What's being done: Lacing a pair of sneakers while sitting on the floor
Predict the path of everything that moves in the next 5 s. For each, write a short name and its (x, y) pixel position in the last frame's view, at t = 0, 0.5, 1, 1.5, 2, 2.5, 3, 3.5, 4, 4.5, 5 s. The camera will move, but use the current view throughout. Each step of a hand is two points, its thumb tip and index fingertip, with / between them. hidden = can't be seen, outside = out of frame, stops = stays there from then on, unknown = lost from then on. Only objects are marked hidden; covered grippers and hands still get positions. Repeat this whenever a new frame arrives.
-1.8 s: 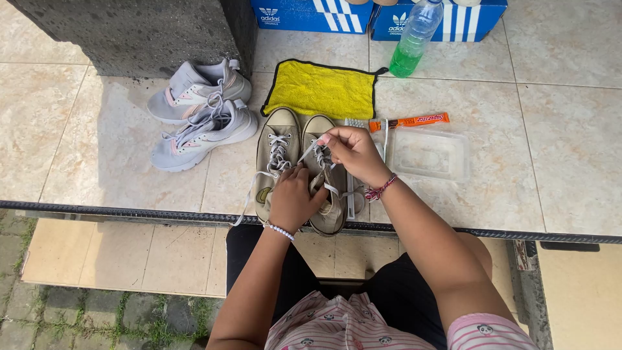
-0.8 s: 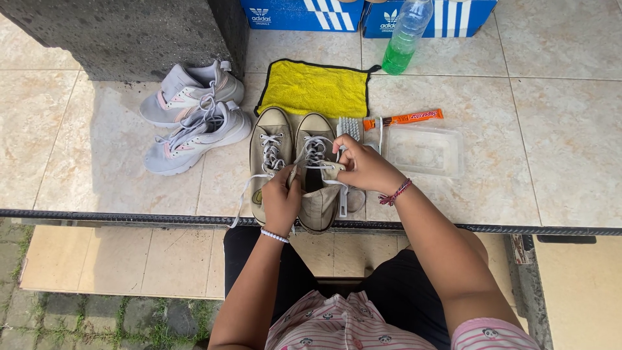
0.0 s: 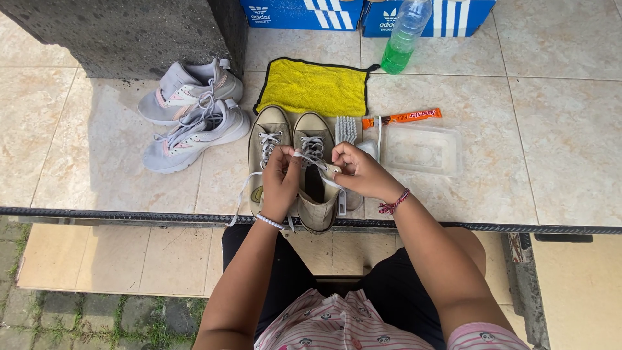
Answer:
beige canvas sneaker: (315, 173) (317, 174) (323, 169) (332, 150) (321, 162) (320, 165) (320, 166) (318, 166) (316, 167) (312, 172) (323, 167)
white shoelace: (311, 156) (313, 153) (312, 136) (321, 106) (316, 132) (312, 141) (314, 155) (310, 154) (310, 159) (308, 163) (316, 155)
left hand: (297, 154)/(297, 158) (305, 141)/(314, 163) (304, 119)/(317, 144) (320, 81)/(335, 113) (316, 125)/(303, 152) (302, 139)/(315, 147) (305, 182)/(310, 187) (302, 178)/(311, 189) (285, 183)/(285, 199) (290, 185)/(291, 201) (294, 210)/(282, 184)
right hand: (336, 178)/(333, 161) (331, 168)/(331, 158) (335, 146)/(336, 142) (351, 118)/(354, 119) (338, 146)/(339, 145) (342, 157)/(343, 153) (342, 164)/(341, 160) (336, 160)/(335, 157) (327, 172)/(323, 159) (312, 174)/(303, 163) (349, 144)/(341, 139)

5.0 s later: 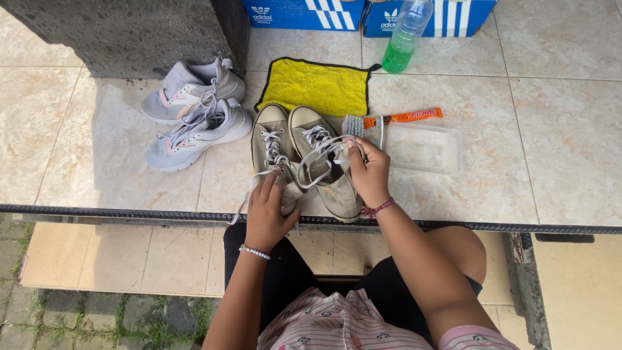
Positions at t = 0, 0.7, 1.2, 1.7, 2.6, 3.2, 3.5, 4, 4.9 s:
beige canvas sneaker: (326, 165) (328, 148) (320, 169) (319, 172) (317, 179) (317, 176) (317, 177) (319, 181) (317, 175)
white shoelace: (319, 154) (325, 136) (316, 142) (317, 154) (316, 147) (323, 136) (321, 133) (314, 133) (309, 148)
left hand: (296, 208)/(285, 182) (286, 173)/(277, 159) (326, 164)/(322, 161) (311, 154)/(320, 166) (279, 139)/(290, 143) (306, 159)/(289, 130) (330, 145)/(325, 156) (314, 112)/(323, 120) (307, 178)/(293, 154)
right hand: (352, 142)/(343, 138) (359, 132)/(351, 125) (338, 148)/(333, 142) (330, 155)/(324, 153) (346, 132)/(346, 111) (343, 107)/(337, 87) (334, 99)/(316, 104) (328, 107)/(321, 92) (329, 160)/(329, 157)

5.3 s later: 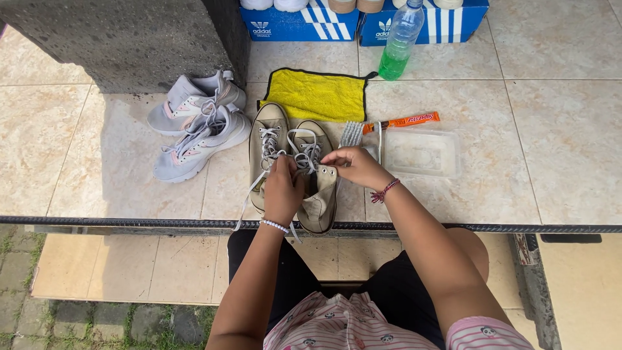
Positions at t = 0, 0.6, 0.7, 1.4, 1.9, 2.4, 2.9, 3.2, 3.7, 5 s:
white shoelace: (306, 153) (305, 155) (306, 158) (307, 155) (313, 156) (321, 158) (324, 154) (324, 151) (328, 154) (332, 130)
left hand: (299, 176)/(292, 170) (309, 190)/(299, 186) (306, 186)/(302, 182) (311, 181)/(301, 182) (311, 180)/(302, 179) (309, 180)/(302, 180) (310, 182)/(304, 181) (307, 182)/(301, 183) (307, 182)/(302, 184) (306, 184)/(297, 180)
right hand: (331, 169)/(321, 160) (313, 178)/(308, 171) (316, 173)/(311, 165) (318, 168)/(316, 164) (329, 154)/(325, 157) (336, 159)/(335, 143) (351, 148)/(353, 150) (351, 139)/(352, 138) (354, 138)/(360, 137) (363, 67)/(367, 21)

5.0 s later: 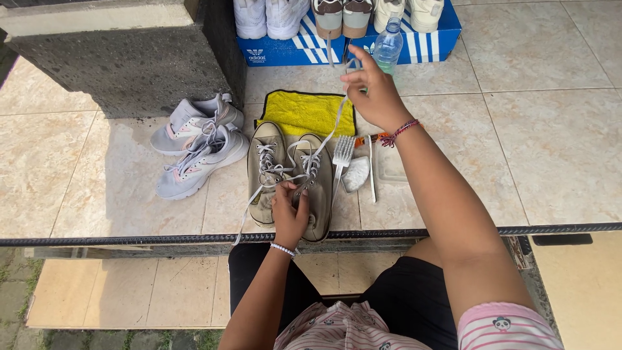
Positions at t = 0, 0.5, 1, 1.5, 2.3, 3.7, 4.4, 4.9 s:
white shoelace: (325, 142) (312, 167) (313, 169) (313, 168) (311, 173) (302, 166) (287, 162) (296, 171)
left hand: (303, 194)/(295, 191) (332, 216)/(334, 214) (308, 194)/(304, 184) (313, 186)/(315, 192) (321, 196)/(320, 191) (272, 134)/(283, 147) (234, 101)/(240, 117) (259, 167)/(260, 151)
right hand: (349, 86)/(350, 47) (318, 193)/(320, 173) (332, 189)/(323, 169) (334, 187)/(331, 176) (332, 191)/(322, 188) (326, 188)/(330, 183) stops

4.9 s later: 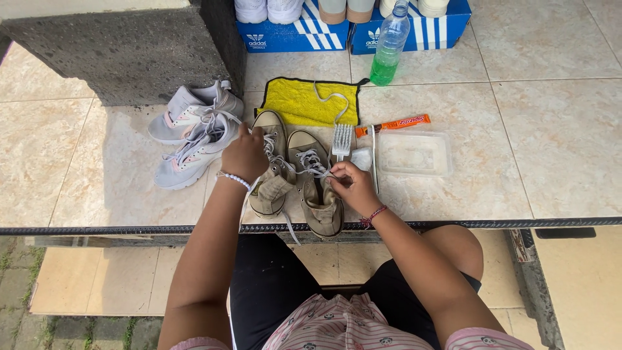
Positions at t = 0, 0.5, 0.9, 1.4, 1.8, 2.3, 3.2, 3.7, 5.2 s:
white shoelace: (296, 160) (309, 162) (304, 158) (306, 162) (311, 163) (318, 163) (327, 160) (331, 156) (312, 159)
left hand: (258, 156)/(260, 139) (312, 181)/(309, 171) (290, 166)/(289, 162) (328, 188)/(304, 180) (315, 197)/(309, 186) (312, 197)/(308, 187) (314, 198)/(310, 187) (314, 197)/(310, 187) (308, 176)/(317, 173)
right hand: (329, 179)/(332, 172) (330, 172)/(325, 162) (317, 176)/(311, 167) (315, 176)/(311, 174) (321, 164)/(318, 163) (340, 138)/(337, 138) (357, 123)/(360, 136) (357, 113)/(361, 97) (331, 177)/(325, 163)

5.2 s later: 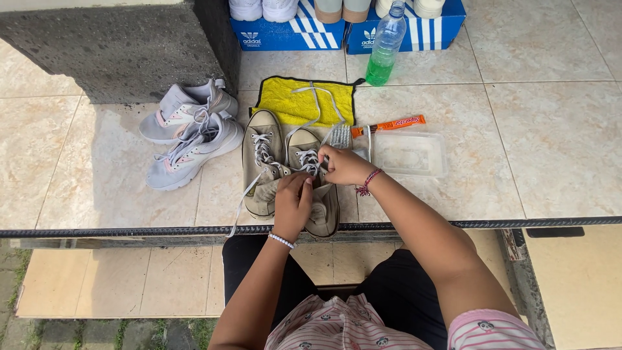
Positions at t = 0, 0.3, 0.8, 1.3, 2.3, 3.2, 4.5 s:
left hand: (306, 178)/(315, 175) (305, 174)/(308, 167) (317, 182)/(316, 179) (299, 156)/(302, 155) (269, 143)/(274, 146) (281, 117)/(259, 81) (312, 170)/(311, 166)
right hand: (328, 178)/(322, 164) (333, 171)/(326, 166) (332, 173)/(328, 170) (332, 178)/(329, 174) (332, 178)/(328, 175) (334, 178)/(330, 175) (332, 175)/(325, 159)

